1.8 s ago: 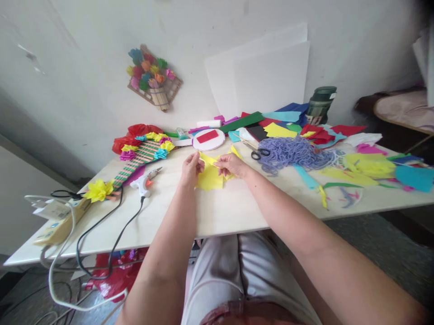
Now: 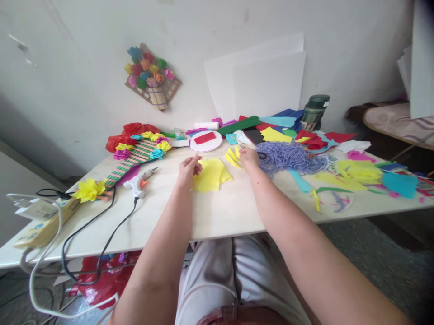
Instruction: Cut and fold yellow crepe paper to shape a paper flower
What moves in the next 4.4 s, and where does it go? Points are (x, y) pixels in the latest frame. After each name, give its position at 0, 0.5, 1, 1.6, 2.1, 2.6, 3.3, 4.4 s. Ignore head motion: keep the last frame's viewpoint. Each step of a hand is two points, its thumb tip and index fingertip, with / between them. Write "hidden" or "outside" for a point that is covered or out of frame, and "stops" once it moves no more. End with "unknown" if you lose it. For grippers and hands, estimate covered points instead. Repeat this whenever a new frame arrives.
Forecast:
left hand: (198, 156)/(202, 159) (198, 156)/(201, 159) (198, 156)/(201, 159) (198, 156)/(201, 159) (197, 155)/(201, 159) (193, 153)/(195, 155) (194, 155)/(194, 153) (195, 155)/(204, 161)
right hand: (242, 156)/(239, 152) (239, 159)/(239, 158) (239, 160)/(241, 158) (240, 159)/(239, 158) (217, 165)/(224, 172) (218, 165)/(222, 168) (224, 159)/(225, 159) (217, 159)/(218, 160)

